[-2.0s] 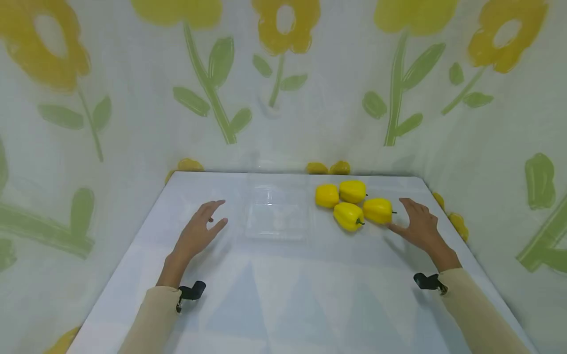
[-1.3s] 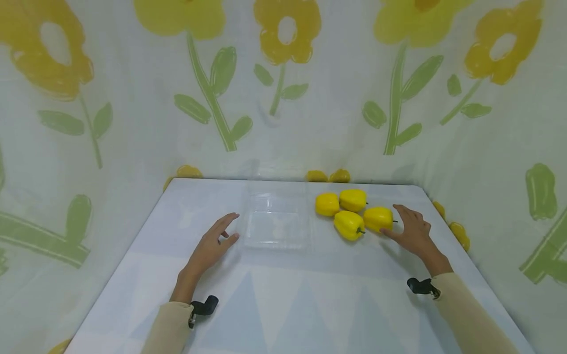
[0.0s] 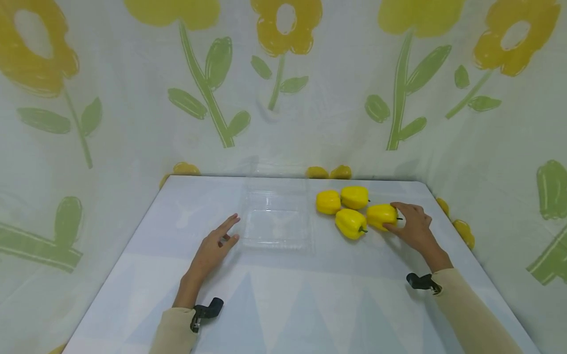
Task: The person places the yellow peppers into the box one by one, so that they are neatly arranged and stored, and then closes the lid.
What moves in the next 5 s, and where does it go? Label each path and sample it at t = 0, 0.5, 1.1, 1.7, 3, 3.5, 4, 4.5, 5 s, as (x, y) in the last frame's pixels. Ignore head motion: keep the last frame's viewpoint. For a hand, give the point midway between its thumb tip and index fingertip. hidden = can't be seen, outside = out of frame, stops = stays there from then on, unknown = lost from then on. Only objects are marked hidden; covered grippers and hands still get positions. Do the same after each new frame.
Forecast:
yellow bell pepper: (382, 217) (386, 211) (382, 206) (374, 202) (355, 200) (348, 201) (341, 201) (333, 202) (325, 203)
right hand: (387, 216) (391, 211) (388, 205) (380, 202) (362, 201) (354, 201) (346, 201) (339, 202) (330, 202)

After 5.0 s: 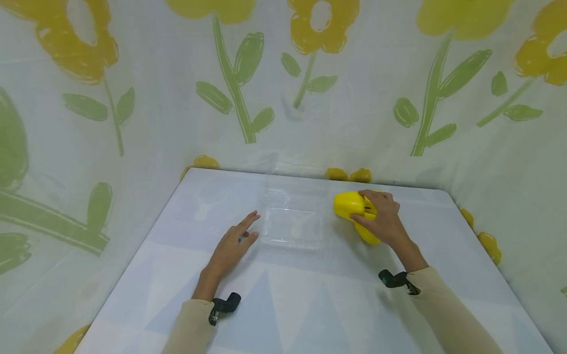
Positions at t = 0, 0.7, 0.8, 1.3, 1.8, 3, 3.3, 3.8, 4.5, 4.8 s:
yellow bell pepper: (349, 206) (337, 205) (336, 206) (329, 205) (319, 204) (300, 205) (295, 204) (288, 204) (282, 207) (280, 209)
right hand: (354, 205) (341, 206) (340, 207) (334, 205) (324, 204) (304, 204) (298, 204) (291, 204) (284, 206) (282, 207)

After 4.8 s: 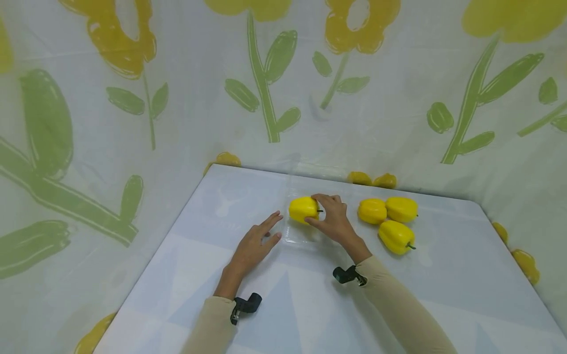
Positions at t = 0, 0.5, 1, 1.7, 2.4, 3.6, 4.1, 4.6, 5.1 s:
right hand: (306, 209) (302, 210) (302, 211) (322, 206) (358, 211) (393, 224) (400, 229) stops

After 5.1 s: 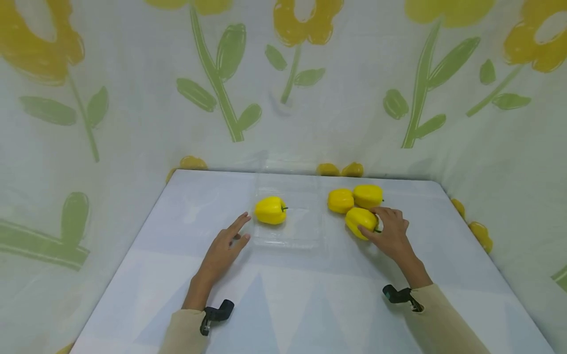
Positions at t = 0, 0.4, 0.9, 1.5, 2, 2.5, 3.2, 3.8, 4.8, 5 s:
yellow bell pepper: (361, 222) (361, 220) (353, 215) (347, 207) (340, 205) (334, 203) (322, 202) (314, 200) (304, 201) (304, 203)
right hand: (364, 220) (364, 218) (357, 212) (351, 207) (343, 203) (336, 203) (325, 200) (317, 198) (306, 200) (305, 201)

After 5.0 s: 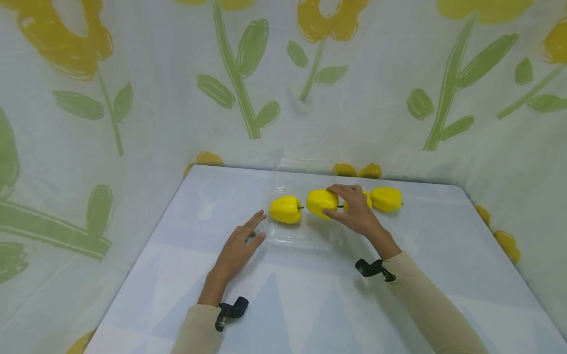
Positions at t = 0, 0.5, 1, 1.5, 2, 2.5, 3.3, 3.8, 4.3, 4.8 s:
right hand: (323, 201) (321, 203) (320, 205) (319, 206) (318, 209) (319, 208) (345, 200) (359, 198) (373, 197) (384, 198)

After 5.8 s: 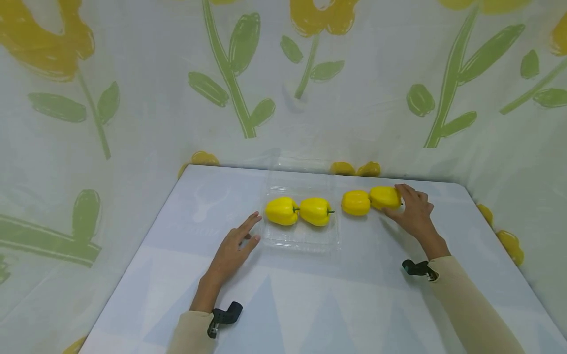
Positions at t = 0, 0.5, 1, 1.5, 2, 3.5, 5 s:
yellow bell pepper: (384, 198) (385, 199) (388, 201) (394, 202) (396, 201) (384, 211) (337, 212)
right hand: (389, 198) (391, 198) (395, 200) (400, 201) (403, 201) (390, 207) (343, 208)

